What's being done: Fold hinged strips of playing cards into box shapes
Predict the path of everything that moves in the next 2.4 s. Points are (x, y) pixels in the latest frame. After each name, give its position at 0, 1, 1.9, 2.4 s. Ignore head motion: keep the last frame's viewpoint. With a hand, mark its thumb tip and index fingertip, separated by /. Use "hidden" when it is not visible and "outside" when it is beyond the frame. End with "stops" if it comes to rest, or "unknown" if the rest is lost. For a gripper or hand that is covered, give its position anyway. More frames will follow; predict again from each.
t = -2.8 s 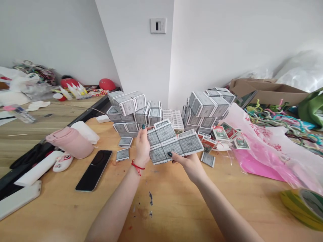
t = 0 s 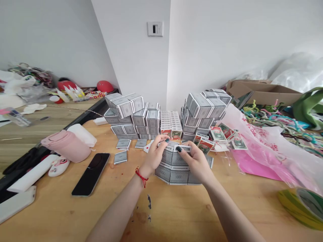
hinged strip of gray-backed playing cards: (176, 165) (177, 159) (174, 163) (175, 157)
left hand: (167, 141)/(171, 140) (166, 148)/(170, 145) (172, 151)/(177, 148) (162, 144)/(166, 142)
right hand: (179, 149)/(181, 151) (180, 149)/(183, 156) (175, 152)/(177, 137) (196, 139)/(194, 133)

